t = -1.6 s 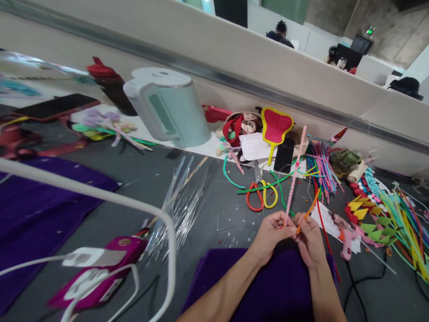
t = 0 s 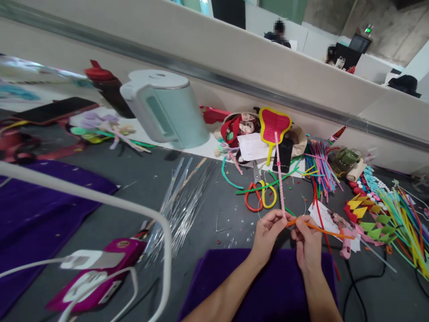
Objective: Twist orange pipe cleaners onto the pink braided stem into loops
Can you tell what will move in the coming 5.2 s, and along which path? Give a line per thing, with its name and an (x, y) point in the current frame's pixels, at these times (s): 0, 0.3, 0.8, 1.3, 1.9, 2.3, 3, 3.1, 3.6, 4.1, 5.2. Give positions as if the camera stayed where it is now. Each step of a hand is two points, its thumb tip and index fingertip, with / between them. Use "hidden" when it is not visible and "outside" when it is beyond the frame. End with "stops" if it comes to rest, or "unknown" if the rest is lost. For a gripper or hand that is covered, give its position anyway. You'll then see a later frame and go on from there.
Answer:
pink braided stem: (280, 176) (280, 180) (277, 179) (292, 184) (279, 172) (298, 180) (293, 175) (289, 177) (295, 184) (292, 182) (283, 169)
orange pipe cleaner: (322, 231) (324, 230) (325, 235) (324, 276) (284, 218) (290, 227) (288, 202) (290, 201) (298, 207) (306, 217) (326, 236)
left hand: (288, 219)/(289, 219) (295, 223)/(290, 219) (290, 220)/(281, 220) (293, 229)/(282, 225) (291, 227)/(281, 228) (287, 232)/(290, 235) (295, 231)/(288, 235) (297, 231)/(288, 232) (295, 236)/(284, 232) (298, 236)/(286, 233) (291, 225)/(283, 230)
right hand: (298, 220)/(298, 224) (298, 219)/(298, 223) (295, 224)/(292, 223) (296, 230)/(292, 231) (296, 225)/(293, 227) (294, 223)/(293, 228) (294, 222)/(290, 219) (295, 223)/(290, 220) (308, 224)/(293, 231) (297, 228)/(297, 231) (294, 225)/(295, 230)

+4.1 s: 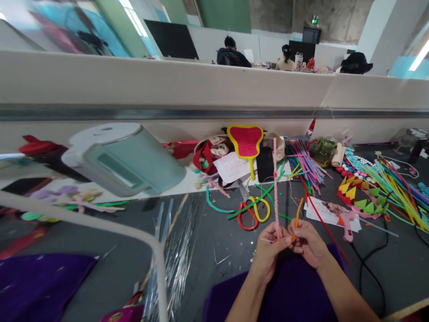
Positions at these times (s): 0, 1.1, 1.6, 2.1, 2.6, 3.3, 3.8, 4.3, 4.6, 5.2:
pink braided stem: (276, 189) (263, 179) (262, 182) (274, 188) (260, 182) (299, 183) (286, 181) (268, 186) (280, 188) (266, 189)
orange pipe cleaner: (298, 217) (322, 228) (318, 234) (314, 263) (298, 248) (275, 213) (273, 210) (275, 207) (286, 211) (305, 216)
left hand: (293, 239)/(282, 240) (285, 231)/(279, 238) (286, 232)/(276, 236) (291, 238)/(280, 239) (287, 232)/(279, 238) (289, 238)/(293, 243) (290, 235)/(288, 243) (291, 234)/(282, 236) (295, 240)/(284, 241) (289, 233)/(279, 235)
right hand: (292, 232)/(294, 233) (289, 229)/(292, 233) (292, 234)/(289, 233) (294, 238)/(292, 237) (292, 227)/(290, 230) (291, 225)/(293, 232) (292, 226)/(287, 226) (303, 218)/(284, 221) (296, 229)/(289, 235) (294, 227)/(292, 227)

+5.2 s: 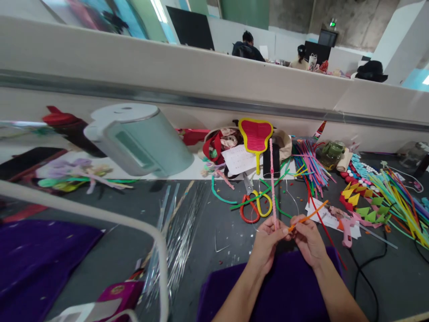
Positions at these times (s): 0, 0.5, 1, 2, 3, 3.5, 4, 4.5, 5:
pink braided stem: (273, 185) (265, 179) (262, 178) (278, 183) (291, 178) (289, 178) (286, 188) (278, 187) (273, 185)
orange pipe cleaner: (308, 216) (314, 220) (317, 229) (314, 265) (289, 212) (282, 207) (290, 210) (303, 216) (314, 222)
left hand: (291, 231)/(281, 232) (289, 227)/(280, 231) (285, 224)/(279, 228) (293, 234)/(282, 234) (288, 232)/(286, 239) (292, 231)/(285, 240) (296, 238)/(284, 238) (294, 234)/(283, 235) (291, 231)/(280, 233)
right hand: (296, 226)/(295, 225) (290, 227)/(294, 228) (291, 225)/(292, 226) (297, 236)/(298, 235) (292, 221)/(294, 228) (293, 225)/(290, 227) (304, 220)/(293, 231) (297, 222)/(298, 231) (293, 233)/(298, 229)

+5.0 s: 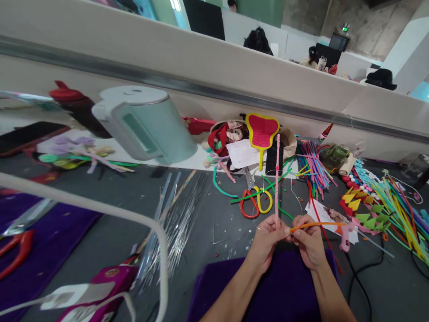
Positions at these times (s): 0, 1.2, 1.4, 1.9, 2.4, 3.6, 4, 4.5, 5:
pink braided stem: (277, 182) (281, 186) (284, 188) (279, 178) (285, 172) (290, 190) (280, 183) (270, 175) (268, 177)
orange pipe cleaner: (315, 224) (325, 257) (320, 270) (296, 269) (289, 207) (300, 215) (313, 219) (318, 232) (319, 241)
left hand: (292, 230)/(280, 232) (290, 232)/(278, 231) (292, 236)/(280, 234) (293, 231)/(281, 233) (289, 230)/(284, 237) (298, 240)/(285, 238) (293, 232)/(281, 233) (290, 228)/(280, 230) (288, 226)/(279, 227)
right hand: (294, 232)/(299, 229) (298, 234)/(296, 233) (298, 237)/(297, 236) (298, 230)/(298, 231) (294, 221)/(295, 226) (300, 229)/(298, 237) (302, 231)/(300, 228) (296, 228)/(300, 229) (294, 229)/(295, 228)

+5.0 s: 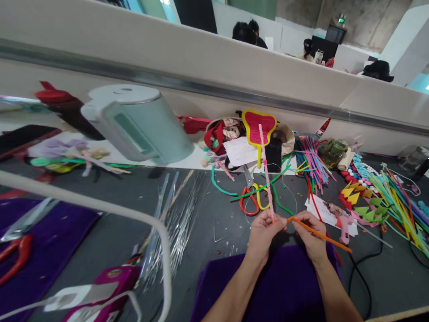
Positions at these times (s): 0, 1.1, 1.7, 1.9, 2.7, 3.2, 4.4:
pink braided stem: (267, 174) (280, 172) (307, 175) (283, 171) (296, 190) (285, 178) (275, 169)
orange pipe cleaner: (318, 234) (309, 253) (289, 196) (288, 201) (293, 212) (301, 208) (321, 221)
left hand: (288, 221)/(279, 222) (294, 227)/(281, 229) (291, 230)/(290, 235) (291, 226)/(284, 231) (299, 241)/(290, 238) (296, 232)/(286, 230) (291, 223)/(283, 224)
right hand: (294, 223)/(295, 223) (299, 227)/(299, 225) (296, 217)/(300, 223) (294, 217)/(297, 222) (301, 234)/(301, 238) (297, 222)/(299, 226) (297, 216)/(297, 218)

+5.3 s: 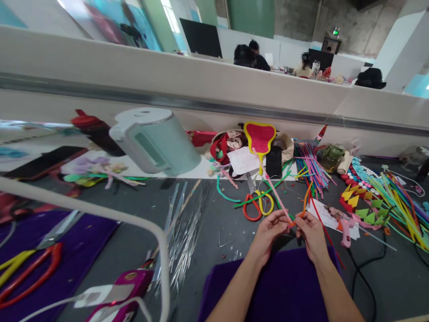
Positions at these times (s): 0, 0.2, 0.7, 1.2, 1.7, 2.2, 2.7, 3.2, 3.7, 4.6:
pink braided stem: (276, 195) (269, 196) (259, 207) (270, 211) (273, 214) (279, 244) (306, 260) (301, 256) (294, 259) (292, 262)
orange pipe cleaner: (306, 199) (303, 195) (300, 194) (308, 188) (307, 185) (287, 191) (273, 217) (273, 207) (260, 211) (255, 204)
left hand: (288, 223)/(287, 212) (275, 213)/(277, 203) (266, 208)/(265, 199) (273, 212)/(271, 207) (274, 219)/(275, 211) (287, 229)/(290, 225) (299, 243)/(304, 242) (276, 213)/(279, 210) (268, 212)/(269, 217) (271, 217)/(268, 213)
right hand: (296, 218)/(296, 218) (300, 216)/(298, 213) (301, 215)/(298, 211) (316, 209)/(313, 205) (322, 207)/(318, 205) (323, 204)/(314, 202) (308, 213)/(302, 207) (299, 221)/(297, 215) (290, 229)/(288, 226) (305, 213)/(306, 208)

